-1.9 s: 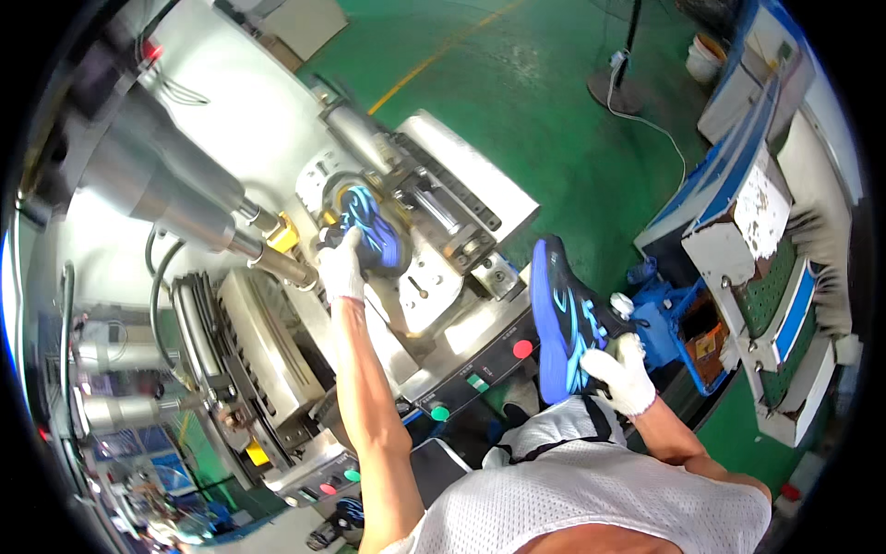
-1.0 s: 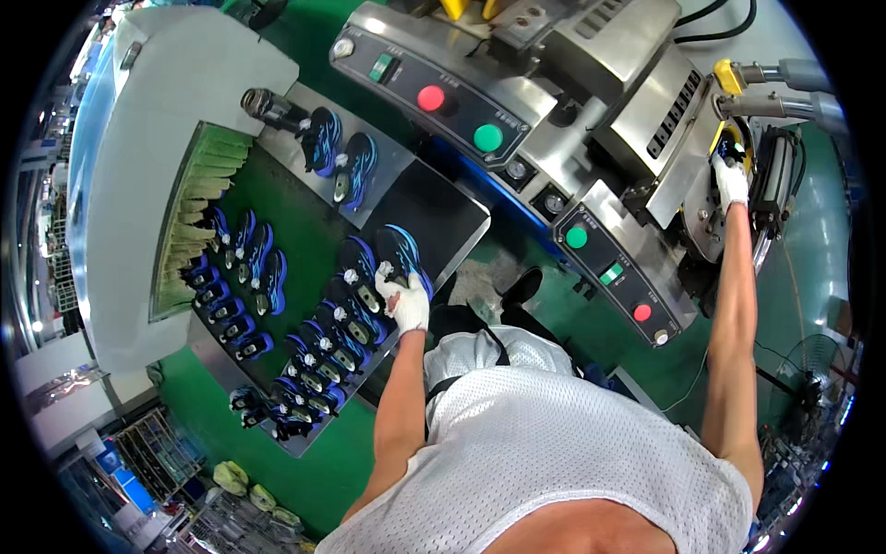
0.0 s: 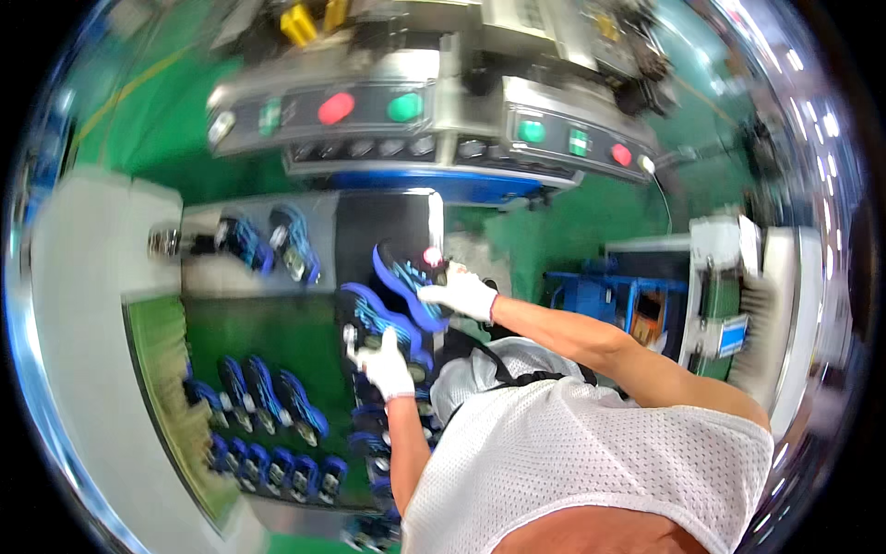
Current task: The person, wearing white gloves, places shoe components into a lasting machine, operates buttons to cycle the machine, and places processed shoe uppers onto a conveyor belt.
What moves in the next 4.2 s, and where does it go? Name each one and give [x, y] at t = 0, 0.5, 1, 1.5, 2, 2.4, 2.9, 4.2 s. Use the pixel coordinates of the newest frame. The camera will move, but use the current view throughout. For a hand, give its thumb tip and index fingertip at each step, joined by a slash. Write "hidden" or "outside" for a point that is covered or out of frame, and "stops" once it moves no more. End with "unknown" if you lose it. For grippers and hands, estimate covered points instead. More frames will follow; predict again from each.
black and blue sneaker: [411, 285] [692, 320] [716, 366] hidden hidden hidden [804, 285] hidden
black and blue sneaker: [383, 330] [666, 296] [742, 297] stops
black and blue sneaker: [302, 406] [302, 406] [302, 406] [302, 406] [306, 403] [327, 394] [500, 142] [495, 103]
left hand: [391, 331]/[352, 335] [635, 309]/[639, 264] [731, 297]/[734, 280] [311, 336]/[308, 338] [318, 411]/[293, 416] [303, 393]/[274, 365] [380, 215]/[358, 205] [363, 270]/[340, 267]
right hand: [422, 297]/[440, 271] [675, 334]/[656, 337] [731, 344]/[730, 359] [574, 252]/[577, 235] [537, 275]/[544, 253] [376, 334]/[361, 341] [547, 147]/[516, 154] [545, 102]/[516, 98]

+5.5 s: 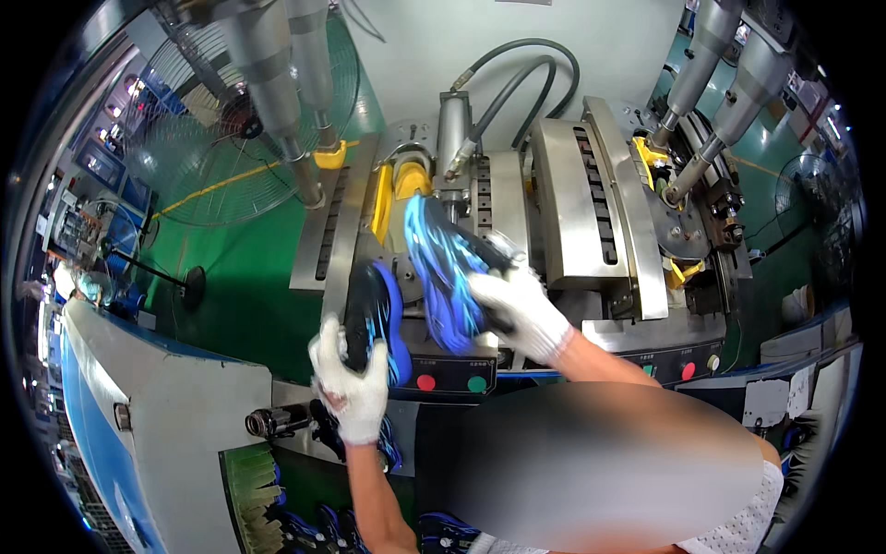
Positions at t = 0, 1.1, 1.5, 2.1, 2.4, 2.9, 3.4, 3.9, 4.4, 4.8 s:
black and blue sneaker: hidden hidden hidden hidden hidden [660, 226] [630, 209] [537, 453] [455, 482] [461, 483]
black and blue sneaker: [451, 273] [392, 216] [392, 216] hidden hidden hidden hidden hidden hidden hidden
black and blue sneaker: [377, 324] [438, 512] stops
black and blue sneaker: outside outside outside outside [448, 513] [709, 383] [718, 366] [612, 193] [622, 206] hidden
left hand: [378, 348]/[333, 319] outside outside outside [477, 520]/[468, 516] [650, 251]/[624, 221] [628, 204]/[611, 198] [535, 469]/[496, 464] [478, 474]/[451, 492] [478, 501]/[442, 506]
right hand: [470, 285]/[465, 273] [466, 371]/[446, 330] [508, 393]/[491, 350] outside/[428, 526] [475, 519]/[466, 493] [705, 406]/[687, 405] [707, 395]/[701, 398] [609, 198]/[611, 202] [609, 266]/[622, 224] [544, 425]/[529, 389]

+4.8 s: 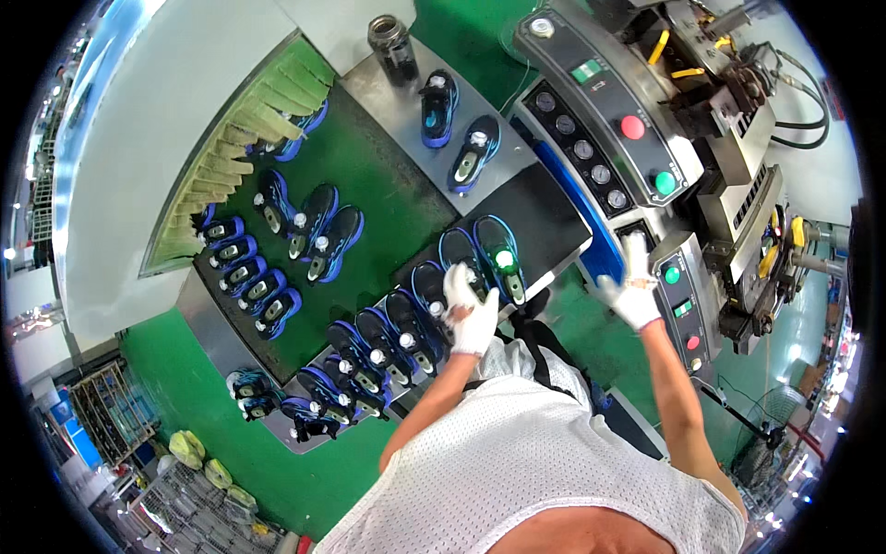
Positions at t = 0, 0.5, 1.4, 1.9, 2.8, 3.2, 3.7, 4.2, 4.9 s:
black and blue sneaker: [500, 258] [527, 268] [598, 544] outside hidden hidden hidden hidden hidden
black and blue sneaker: [462, 262] [492, 262] [661, 516] [657, 521] [657, 521] [657, 521] [657, 521] hidden hidden
black and blue sneaker: [278, 313] [278, 313] hidden hidden [286, 299] [490, 189] [735, 277] [752, 260] [722, 245]
left hand: [491, 292]/[459, 264] [492, 281]/[484, 251] [652, 510]/[670, 502] [605, 342]/[599, 328] [282, 303]/[273, 303] [521, 243]/[523, 225] [649, 164]/[660, 133] [638, 140]/[632, 95] [633, 138]/[622, 92]
right hand: [605, 280]/[629, 239] [526, 286]/[543, 291] [599, 538]/[586, 550] [637, 421]/[641, 410] [477, 303]/[483, 265] [482, 260]/[493, 212] [732, 315]/[717, 304] [764, 295]/[740, 247] [725, 276]/[716, 248]

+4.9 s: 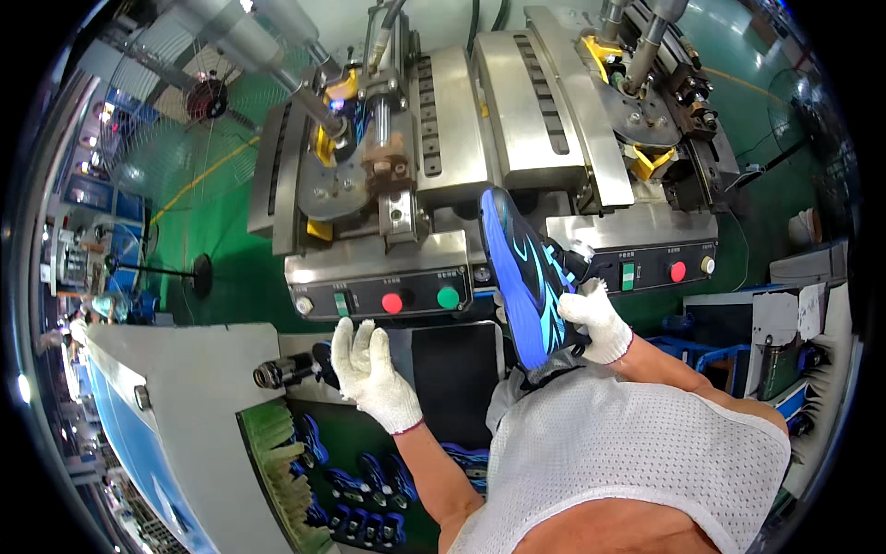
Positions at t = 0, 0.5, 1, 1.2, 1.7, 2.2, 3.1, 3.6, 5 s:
black and blue sneaker: [349, 122] [349, 122] [356, 118] [318, 129] [441, 415] [441, 433] stops
black and blue sneaker: [526, 280] [530, 255] [553, 246] [517, 220] [385, 129] [357, 142] hidden hidden hidden
black and blue sneaker: [376, 532] [376, 532] [376, 532] [376, 532] [376, 532] [376, 532] [399, 526] [411, 434] [616, 94]
left hand: [381, 337]/[343, 323] [355, 177]/[344, 157] [354, 128]/[335, 114] [334, 166]/[301, 147] [454, 411]/[439, 420] [458, 418]/[446, 423] [385, 535]/[388, 536] [457, 439]/[443, 430] [549, 300]/[524, 264]
right hand: [553, 304]/[530, 280] [559, 284]/[527, 255] [573, 265]/[549, 246] [533, 235]/[516, 219] [375, 123]/[381, 123] [346, 150]/[347, 134] [503, 385]/[486, 343] [447, 446]/[433, 412] [601, 102]/[609, 112]

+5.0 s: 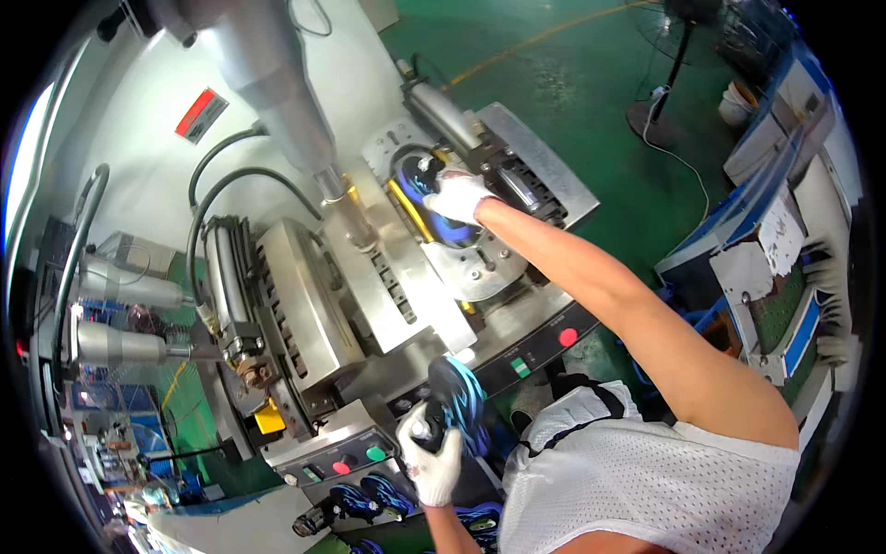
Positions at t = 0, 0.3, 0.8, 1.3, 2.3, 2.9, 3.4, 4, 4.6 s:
black and blue sneaker: [478, 521] [478, 521] [478, 521] [478, 521] [682, 412] [789, 286] [789, 286] hidden hidden
black and blue sneaker: [458, 404] [472, 488] [458, 495] [458, 495] [698, 417] [813, 332] [813, 332] hidden hidden
black and blue sneaker: [432, 197] [442, 190] [416, 226] hidden hidden hidden hidden hidden hidden
left hand: [453, 431]/[420, 410] [466, 496]/[445, 505] [475, 509]/[458, 520] [480, 498]/[459, 514] [661, 433]/[666, 399] [776, 330]/[793, 313] [623, 452]/[630, 432] [516, 493]/[510, 478] outside
right hand: [434, 199]/[453, 196] [438, 193]/[453, 185] [424, 211]/[431, 185] [482, 448]/[452, 422] [707, 437]/[713, 415] [810, 341]/[822, 329] [606, 460]/[595, 458] [472, 542]/[470, 539] [509, 449]/[499, 437]

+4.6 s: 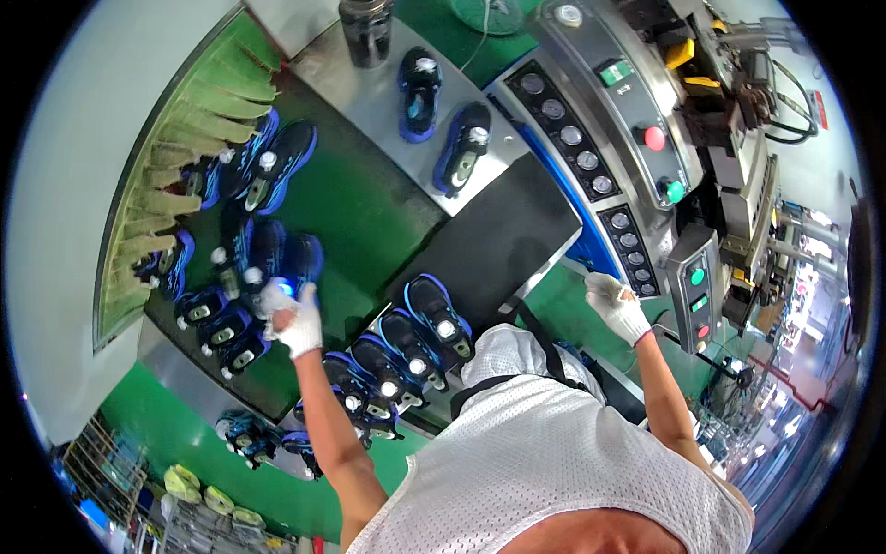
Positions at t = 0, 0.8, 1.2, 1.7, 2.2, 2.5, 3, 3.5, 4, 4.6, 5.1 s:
black and blue sneaker: hidden [754, 74] [754, 74] [754, 74] [678, 36] [687, 40] [596, 140] [451, 294] [466, 287] [466, 287] hidden
black and blue sneaker: [296, 271] [643, 250] [750, 255] [777, 250] [766, 251] [757, 235] [676, 32] [658, 38] [698, 47] hidden hidden
black and blue sneaker: [245, 353] [245, 353] [245, 353] [245, 353] [245, 353] [245, 353] [245, 353] [245, 353] [245, 353] [273, 359] [645, 268]
left hand: [311, 287]/[281, 281] [629, 233]/[591, 162] [727, 185]/[728, 133] [690, 62]/[699, 39] [653, 43]/[665, 21] [678, 31]/[681, 7] [555, 160]/[537, 117] [453, 299]/[432, 298] [365, 324]/[328, 332] [261, 366]/[254, 368] [651, 321]/[677, 294]
right hand: [590, 296]/[590, 280] [636, 283]/[608, 249] [735, 287]/[722, 247] [762, 276]/[748, 223] [759, 280]/[739, 238] [750, 263]/[729, 230] [669, 24]/[664, 24] [628, 22]/[631, 27] [614, 180]/[627, 145] [554, 295]/[572, 243] [611, 311]/[626, 276]

